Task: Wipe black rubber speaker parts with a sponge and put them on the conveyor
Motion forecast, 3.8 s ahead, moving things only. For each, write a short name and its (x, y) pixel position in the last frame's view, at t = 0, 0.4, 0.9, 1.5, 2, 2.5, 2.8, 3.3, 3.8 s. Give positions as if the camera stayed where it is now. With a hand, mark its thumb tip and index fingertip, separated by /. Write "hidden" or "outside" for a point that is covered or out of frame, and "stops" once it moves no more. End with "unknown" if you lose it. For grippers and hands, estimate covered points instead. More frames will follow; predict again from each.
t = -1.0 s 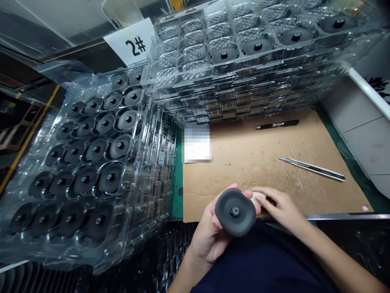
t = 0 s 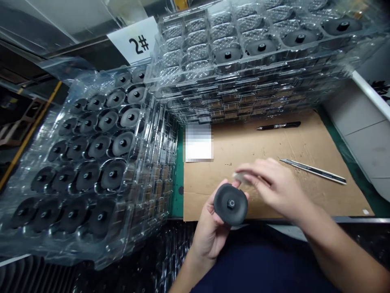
black rubber speaker part: (231, 204) (231, 204) (232, 187) (244, 206) (240, 196) (232, 192) (235, 199) (236, 204) (240, 201)
white wedge sponge: (239, 177) (254, 182) (216, 190) hidden hidden (233, 209) (229, 210) (254, 179) (241, 190)
left hand: (223, 216)/(228, 187) (222, 215)/(226, 183) (235, 200)/(229, 178) (241, 205)/(242, 198) (223, 200)/(240, 178) (231, 199)/(230, 176) (231, 211)/(230, 177) (216, 210)/(237, 184) (231, 213)/(232, 178)
right hand: (248, 181)/(236, 179) (257, 184)/(248, 177) (240, 209)/(222, 197) (244, 198)/(229, 197) (256, 194)/(248, 193) (241, 211)/(226, 204) (247, 217)/(230, 207) (255, 178)/(246, 174) (265, 201)/(251, 190)

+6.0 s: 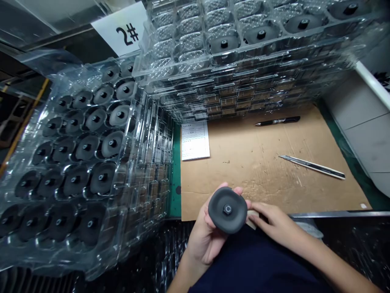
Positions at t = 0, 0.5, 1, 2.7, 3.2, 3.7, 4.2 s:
black rubber speaker part: (227, 210) (231, 209) (234, 209) hidden (235, 209) (236, 207) (238, 196)
white wedge sponge: (252, 218) (240, 206) hidden (217, 215) (253, 171) stops
silver utility knife: (313, 166) (313, 166) (313, 166) (313, 166) (313, 166) (313, 168) (288, 203)
right hand: (252, 209)/(245, 209) (245, 211)/(227, 212) (241, 194)/(224, 194) (235, 212)/(217, 207) (268, 177)/(263, 164) (304, 167)/(301, 161) (280, 205)/(271, 191)

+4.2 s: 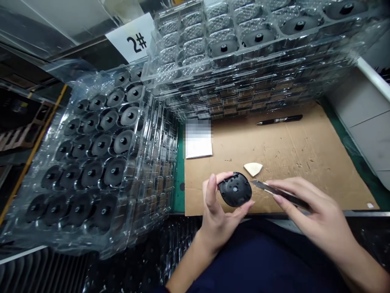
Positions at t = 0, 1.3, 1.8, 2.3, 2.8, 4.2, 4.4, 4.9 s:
black rubber speaker part: (235, 189) (223, 183) (224, 184) (229, 186) (232, 187) (229, 184) stops
silver utility knife: (283, 195) (271, 196) (289, 190) (306, 169) (306, 169) (276, 199) (276, 198) (273, 198)
left hand: (245, 204)/(213, 177) (234, 194)/(202, 179) (236, 194)/(203, 179) (241, 198)/(207, 178) (243, 199)/(212, 178) (242, 193)/(209, 173) stops
right hand: (277, 200)/(268, 186) (271, 202)/(260, 189) (285, 194)/(275, 180) (277, 180)/(272, 165) (260, 195)/(259, 191) (274, 202)/(265, 191) (274, 202)/(265, 190) (270, 205)/(260, 193)

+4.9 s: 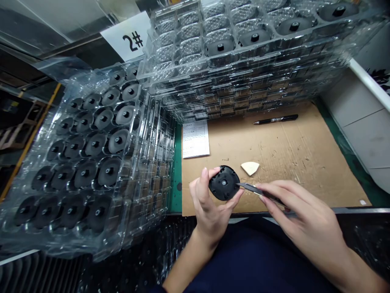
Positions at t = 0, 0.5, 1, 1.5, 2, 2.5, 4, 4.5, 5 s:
black rubber speaker part: (224, 183) (223, 183) (243, 191) (256, 204) (261, 209) (270, 207) hidden hidden hidden
silver utility knife: (269, 196) (294, 178) (305, 173) stops
left hand: (237, 192)/(204, 173) (239, 193)/(203, 172) (258, 207)/(220, 162) (269, 226)/(238, 164) (274, 235)/(246, 165) (281, 233)/(251, 177) (366, 291)/(362, 269) unknown
right hand: (266, 204)/(257, 192) (285, 177)/(281, 169) (270, 199)/(257, 179) (273, 211)/(256, 191) (277, 219)/(259, 202) (305, 216)/(297, 211) unknown

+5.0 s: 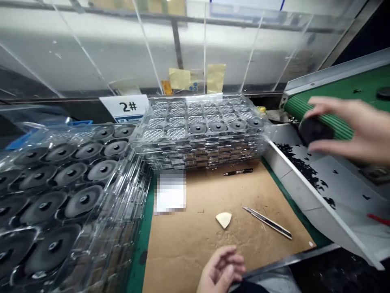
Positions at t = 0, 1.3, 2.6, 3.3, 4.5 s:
white wedge sponge: (224, 220) (200, 223) (201, 243) (210, 271) (217, 237)
black rubber speaker part: (316, 132) (192, 230) (199, 243) (208, 265) hidden
left hand: (230, 266)/(233, 243) (190, 231)/(184, 223) (196, 247)/(197, 230) (208, 292)/(203, 244) unknown
right hand: (311, 153)/(310, 114) (203, 222)/(199, 221) (198, 244)/(189, 250) (213, 281)/(200, 282) (228, 244)/(218, 240)

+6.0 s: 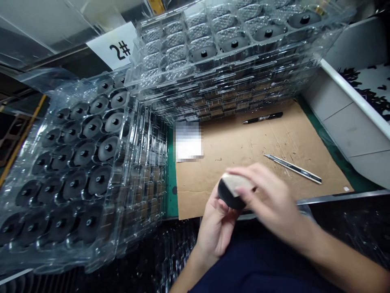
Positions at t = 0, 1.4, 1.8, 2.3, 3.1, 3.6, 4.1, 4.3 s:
white wedge sponge: (236, 184) (215, 198) (217, 197) (221, 196) (244, 186) (221, 215) (224, 190) (218, 189)
black rubber speaker part: (232, 192) hidden (234, 208) (240, 210) (224, 199) (219, 196) (228, 207) (231, 210)
right hand: (244, 189)/(233, 177) (234, 200)/(219, 196) (249, 204)/(242, 199) (249, 206)/(228, 204) (248, 181)/(239, 178) (225, 215)/(210, 207) (240, 206)/(223, 202) (237, 189)/(219, 190)

